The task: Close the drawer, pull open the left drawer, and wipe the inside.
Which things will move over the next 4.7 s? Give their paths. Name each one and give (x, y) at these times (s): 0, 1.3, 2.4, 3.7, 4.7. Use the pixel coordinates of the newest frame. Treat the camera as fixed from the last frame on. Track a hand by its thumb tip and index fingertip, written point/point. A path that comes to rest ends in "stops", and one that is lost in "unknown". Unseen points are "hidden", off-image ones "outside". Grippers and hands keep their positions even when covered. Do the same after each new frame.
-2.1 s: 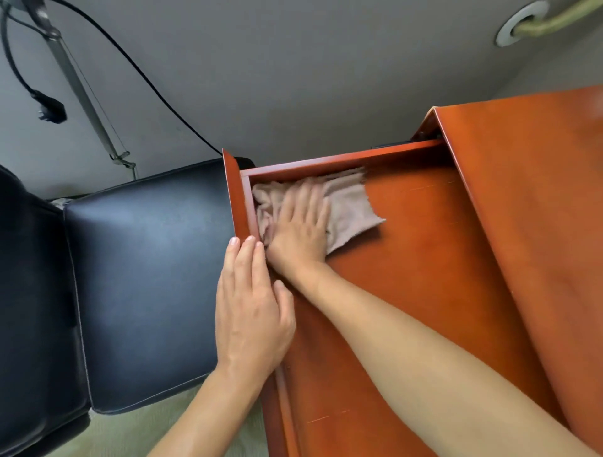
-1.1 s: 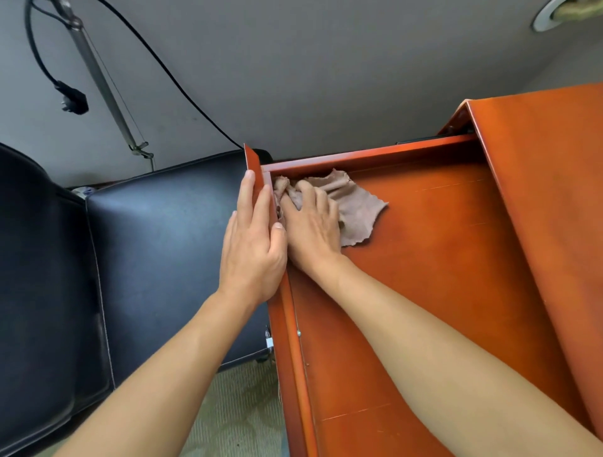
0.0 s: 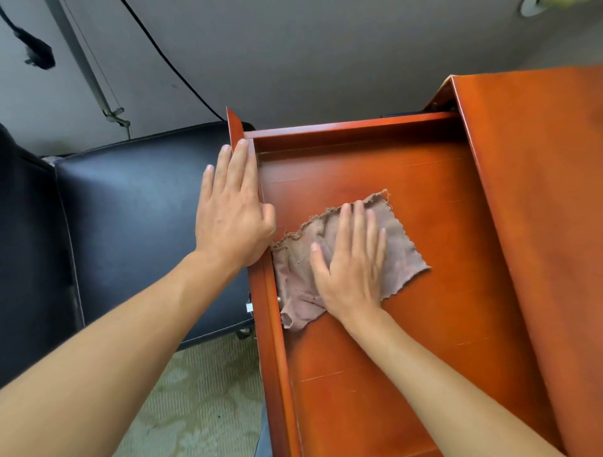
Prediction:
pinkish-grey cleaning cloth: (347, 259) (345, 177) (335, 298) (353, 386) (389, 367)
left hand: (259, 203)/(246, 146) (269, 196)/(258, 147) (281, 280)/(270, 238) (292, 324)/(278, 275) (298, 330)/(284, 282)
right hand: (317, 246)/(349, 208) (313, 159)/(348, 160) (293, 308)/(301, 263) (318, 448)/(307, 376) (355, 378)/(357, 326)

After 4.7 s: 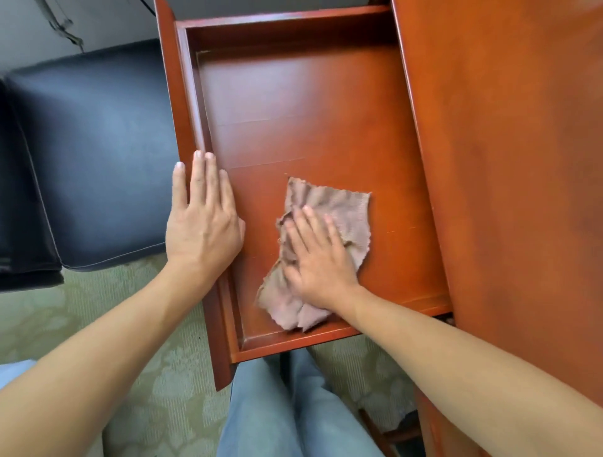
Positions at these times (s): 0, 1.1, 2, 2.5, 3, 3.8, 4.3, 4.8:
pinkish-grey cleaning cloth: (318, 250) (323, 261) (341, 172) (287, 132) (284, 87) (331, 88) (360, 75) (378, 223)
left hand: (228, 206)/(214, 164) (267, 207)/(257, 172) (272, 207)/(262, 172) (269, 211)/(261, 195) (264, 197)/(255, 168) (272, 146)/(253, 110) (272, 145)/(252, 104) (270, 144)/(250, 103)
right hand: (287, 258)/(292, 217) (284, 253)/(320, 221) (317, 170)/(334, 142) (266, 135)/(286, 96) (260, 72)/(297, 55) (305, 76)/(343, 55) (368, 51)/(400, 49) (374, 191)/(417, 198)

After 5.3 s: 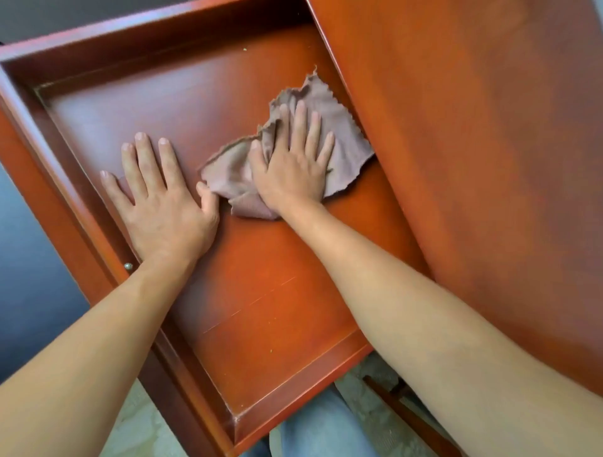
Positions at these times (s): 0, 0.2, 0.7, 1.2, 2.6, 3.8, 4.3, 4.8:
pinkish-grey cleaning cloth: (290, 155) (325, 265) (347, 203) (232, 94) (223, 272) outside (432, 227) (406, 295)
left hand: (197, 184)/(154, 139) (193, 185)/(150, 142) (191, 186)/(147, 142) (192, 186)/(147, 145) (103, 212)/(47, 168) (156, 185)/(114, 140) (149, 195)/(106, 145) (145, 215)/(82, 160)
right hand: (260, 147)/(291, 113) (306, 236)/(356, 226) (341, 174)/(382, 179) (201, 76)/(231, 44) (179, 307)/(176, 250) outside (399, 275)/(425, 204) (389, 318)/(378, 319)

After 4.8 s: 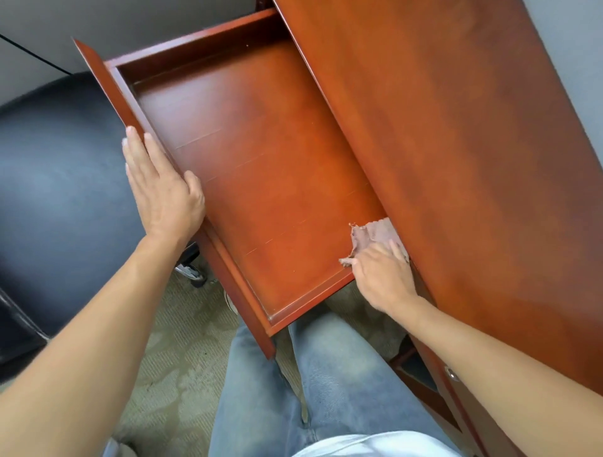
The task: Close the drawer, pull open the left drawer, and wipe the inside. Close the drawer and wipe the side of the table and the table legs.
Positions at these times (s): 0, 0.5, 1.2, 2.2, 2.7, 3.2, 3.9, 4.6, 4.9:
pinkish-grey cleaning cloth: (374, 240) (237, 327) (233, 305) (384, 66) (369, 28) (309, 29) outside (247, 36) (269, 76)
reddish-brown wooden drawer: (254, 184) (254, 184) (260, 184) (320, 149) (320, 137) (328, 138) stops
left hand: (181, 176)/(142, 139) (160, 247)/(164, 228) (156, 260)/(179, 254) (381, 160)/(334, 186) (372, 154)/(349, 178) (339, 136)/(331, 149) outside (249, 18)/(238, 30) (274, 64)/(262, 75)
right hand: (359, 255)/(356, 264) (217, 361)/(220, 318) (228, 345)/(211, 300) (361, 103)/(363, 71) (347, 62)/(349, 30) (307, 80)/(292, 50) outside stops

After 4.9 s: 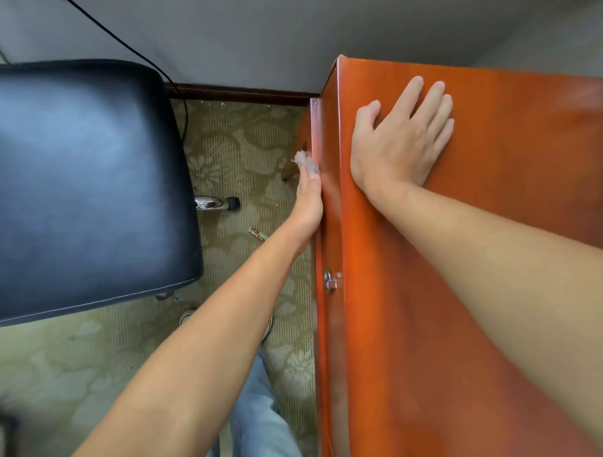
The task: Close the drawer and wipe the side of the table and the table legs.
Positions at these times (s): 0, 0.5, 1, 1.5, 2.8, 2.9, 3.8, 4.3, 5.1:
pinkish-grey cleaning cloth: (306, 163) (314, 330) (314, 330) (319, 443) (307, 117) (303, 103) (293, 121) (293, 136) (292, 153)
left hand: (314, 158)/(302, 153) (323, 345)/(309, 314) (329, 334)/(314, 310) (343, 444)/(321, 410) (314, 106)/(317, 111) (310, 83)/(323, 107) (311, 119)/(325, 141) (301, 145)/(306, 149) (288, 140)/(295, 139)
right hand: (382, 106)/(428, 80) (380, 121)/(422, 90) (320, 202)/(363, 146) (325, 197)/(360, 144) (362, 77)/(392, 51) (361, 79)/(378, 69) (360, 83)/(375, 84) (363, 84)/(375, 76) (259, 153)/(273, 151)

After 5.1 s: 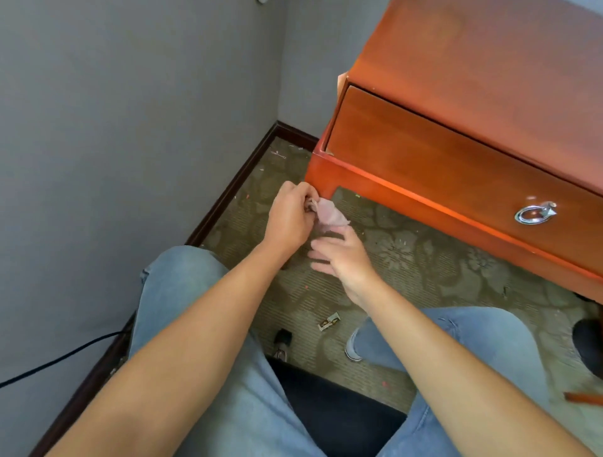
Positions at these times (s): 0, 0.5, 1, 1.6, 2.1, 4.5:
pinkish-grey cleaning cloth: (327, 213) (302, 227) (281, 256) (327, 217) (304, 233) (304, 216)
left hand: (308, 212)/(316, 203) (282, 181)/(289, 180) (279, 188)/(289, 185) (306, 177)/(300, 199) (305, 205)/(305, 220) (281, 225)/(286, 216)
right hand: (315, 245)/(318, 230) (295, 232)/(298, 223) (276, 255)/(275, 251) (327, 209)/(330, 199) (296, 235)/(302, 229) (307, 222)/(310, 214)

